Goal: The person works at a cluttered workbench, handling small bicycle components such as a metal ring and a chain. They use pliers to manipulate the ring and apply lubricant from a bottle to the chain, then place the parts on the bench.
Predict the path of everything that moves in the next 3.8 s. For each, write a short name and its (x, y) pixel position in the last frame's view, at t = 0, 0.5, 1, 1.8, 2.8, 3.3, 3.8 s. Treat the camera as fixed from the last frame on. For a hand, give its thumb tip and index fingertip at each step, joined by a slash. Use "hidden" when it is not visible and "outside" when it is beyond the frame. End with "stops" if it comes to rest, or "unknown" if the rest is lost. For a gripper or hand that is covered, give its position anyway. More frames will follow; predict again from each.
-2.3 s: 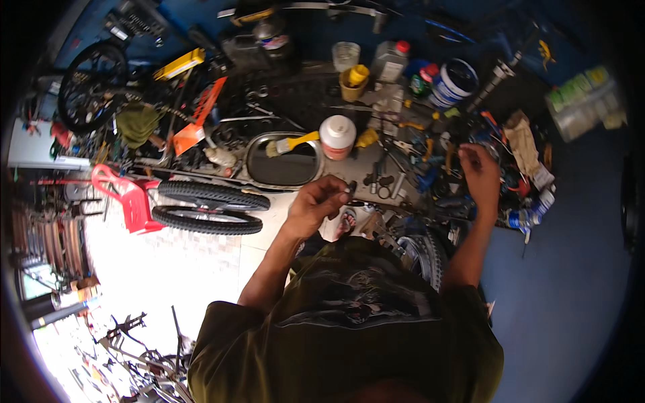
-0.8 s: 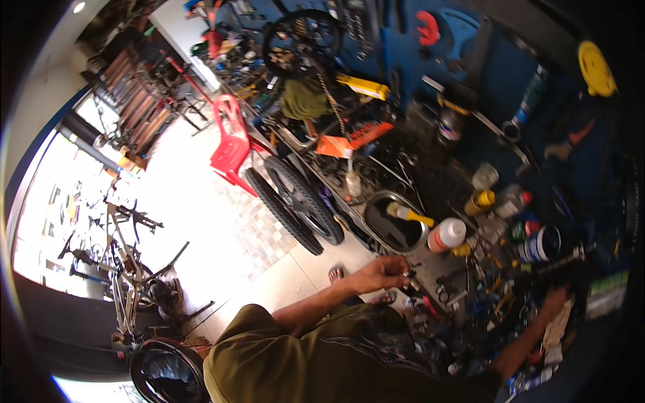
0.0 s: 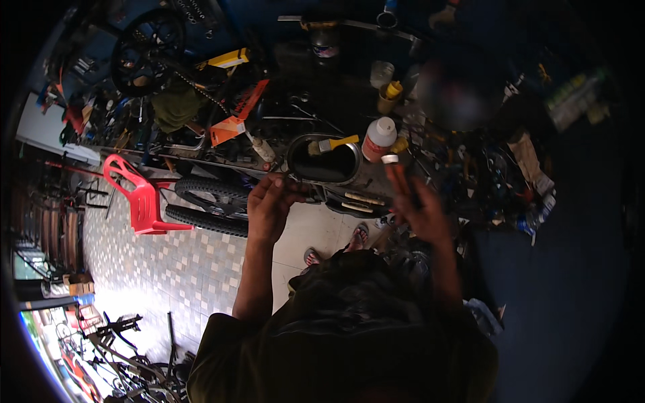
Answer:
metal bearing ring: (292, 182) (264, 200) (255, 211) (260, 217) (264, 231) (257, 227) (255, 225)
orange and blue utility knife: (399, 181) (315, 226) (308, 236) (318, 232) (298, 245) (293, 246) (280, 242)
left hand: (277, 180)/(286, 178) (252, 209)/(258, 201) (243, 217)/(249, 209) (242, 218)/(256, 210) (244, 238)/(256, 228) (249, 238)/(258, 228) (239, 231)/(251, 224)
right hand: (396, 198)/(396, 177) (320, 246)/(312, 212) (313, 239)/(307, 235) (314, 253)/(310, 221) (305, 260)/(288, 227) (301, 258)/(283, 227) (292, 253)/(269, 230)

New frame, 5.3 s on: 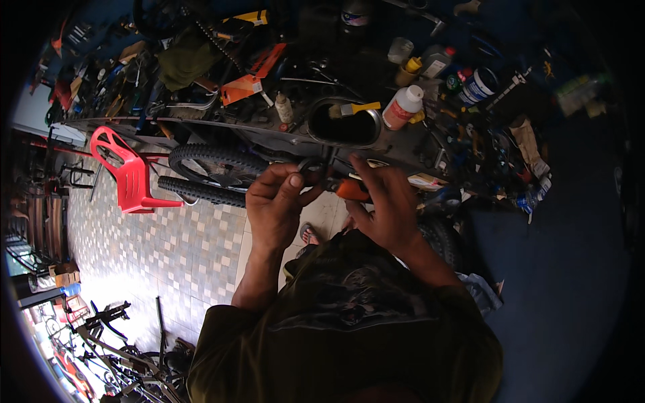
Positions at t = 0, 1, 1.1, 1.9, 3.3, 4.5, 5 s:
metal bearing ring: (311, 170) (365, 164) (366, 162) (415, 130) (369, 151) (392, 135) (398, 141)
orange and blue utility knife: (355, 190) (384, 173) (385, 171) (427, 129) (476, 154) hidden hidden
blue-handled screwdriver: hidden hidden hidden hidden hidden (472, 119) (468, 150)
left hand: (290, 177)/(299, 169) (365, 168)/(369, 158) (368, 165)/(372, 157) (404, 130)/(405, 127) (355, 152)/(362, 151) (376, 138)/(387, 137) (378, 145)/(390, 140)
right hand: (352, 199)/(349, 159) (392, 177)/(402, 157) (394, 174)/(406, 154) (424, 135)/(432, 116) (474, 163)/(483, 150) (470, 122)/(475, 111) (544, 146)/(521, 155)

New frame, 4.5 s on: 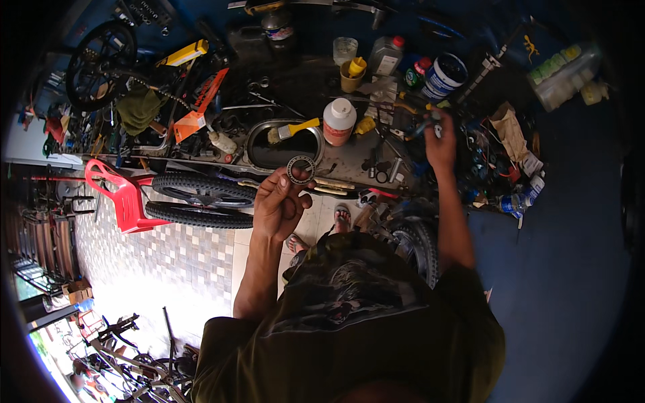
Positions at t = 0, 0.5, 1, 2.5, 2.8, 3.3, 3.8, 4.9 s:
metal bearing ring: (300, 169) (291, 184) (283, 197) (301, 202) (306, 206) (296, 200) (306, 204) (287, 182)
blue-handled screwdriver: (431, 121) (332, 209) (281, 229) (305, 227) (355, 220) (348, 232) (366, 216) (345, 235)
left hand: (280, 178)/(295, 173) (266, 194)/(282, 184) (260, 210)/(271, 198) (279, 211)/(291, 205) (284, 213)/(299, 208) (276, 209)/(286, 202) (286, 213)/(298, 207) (264, 192)/(281, 186)
right hand: (429, 125)/(434, 110) (480, 184)/(421, 210) (390, 223)/(350, 245) (389, 205)/(362, 209) (380, 189)/(354, 193) (369, 202)/(348, 209) (392, 185)/(367, 188) (315, 230)/(319, 213)

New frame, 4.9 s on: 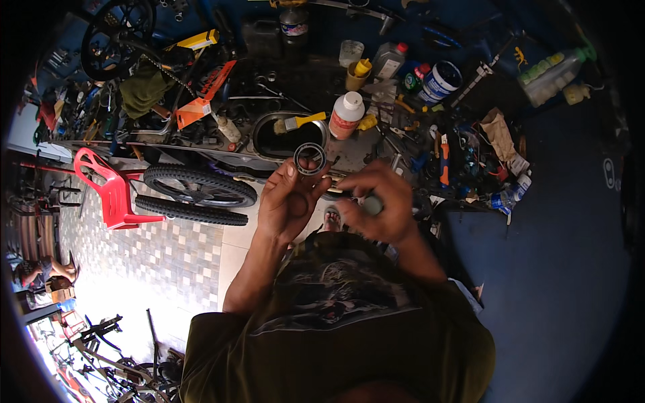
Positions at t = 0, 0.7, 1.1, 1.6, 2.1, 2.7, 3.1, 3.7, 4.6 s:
metal bearing ring: (309, 158) (303, 154) (311, 160) (308, 165) (308, 163) (319, 166) (327, 159) (342, 158) (333, 152)
orange and blue utility knife: (444, 159) (444, 159) (444, 159) (444, 159) (444, 159) (444, 159) (444, 159) (444, 159) (422, 146)
blue-handled screwdriver: (371, 205) (362, 183) (355, 162) (349, 160) (344, 167) (356, 176) (384, 160) (404, 148) hidden
left hand: (285, 167)/(302, 163) (282, 160)/(296, 155) (288, 165)/(301, 159) (289, 165)/(299, 161) (297, 160)/(300, 159) (314, 169)/(320, 165) (306, 157)/(318, 162) (323, 144)/(331, 150) (314, 149)/(325, 152)
right hand: (341, 201)/(346, 183) (326, 181)/(332, 173) (325, 164)/(329, 164) (319, 164)/(323, 162) (318, 170)/(323, 164) (332, 179)/(337, 166) (356, 178)/(356, 165) (400, 153)/(401, 141) (412, 155)/(413, 135)

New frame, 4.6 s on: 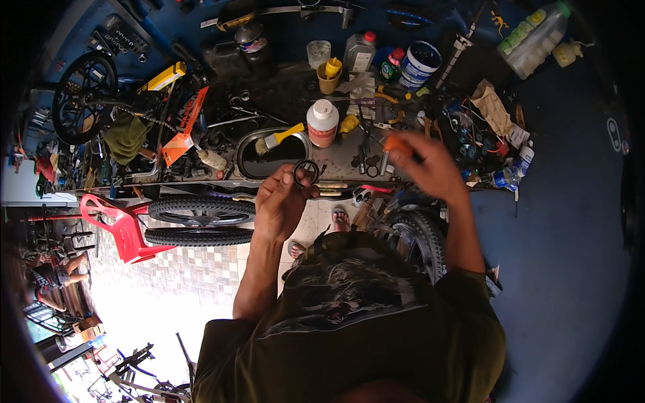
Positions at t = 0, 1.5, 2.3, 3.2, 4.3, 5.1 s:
metal bearing ring: (305, 173) (291, 189) (289, 186) (285, 176) (307, 162) (314, 172)
orange and blue utility knife: (401, 147) (317, 196) (326, 196) (336, 202) (420, 140) (429, 150)
left hand: (285, 174)/(298, 174) (273, 194)/(286, 191) (265, 189)/(278, 186) (253, 180)/(283, 179) (284, 162)/(297, 164) (292, 166)/(305, 174)
right hand: (394, 157)/(392, 134) (318, 212)/(317, 180) (317, 207)/(321, 174) (323, 213)/(315, 192) (419, 146)/(425, 133) (439, 77)/(435, 57)

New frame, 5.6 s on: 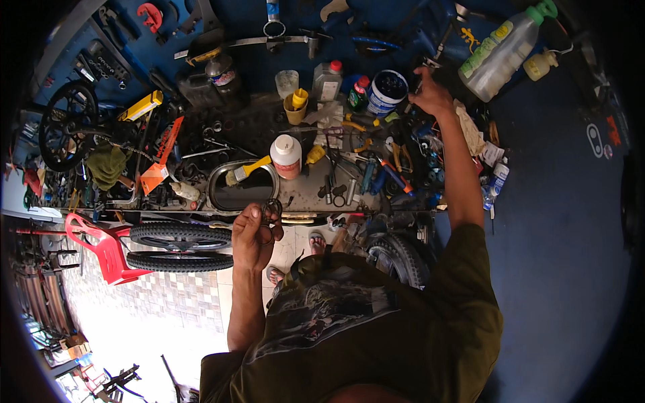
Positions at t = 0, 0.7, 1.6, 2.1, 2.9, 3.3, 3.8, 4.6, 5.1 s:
metal bearing ring: (271, 211) (272, 213) (246, 212) (243, 220) (241, 220) (236, 214) (259, 227) (248, 200) (240, 204)
left hand: (253, 207)/(265, 213) (256, 211)/(265, 216) (234, 220)/(239, 214) (232, 230)/(238, 221) (226, 225)/(236, 221) (227, 227)/(232, 217) (244, 233)/(252, 225) (240, 213)/(242, 206) (230, 214)/(237, 207)
right hand: (408, 99)/(415, 72) (384, 92)/(405, 63) (288, 229)/(262, 204) (273, 239)/(251, 211) (280, 231)/(248, 218) (266, 237)/(266, 191) (266, 225)/(251, 182) (282, 229)/(258, 196) (287, 213)/(257, 185)

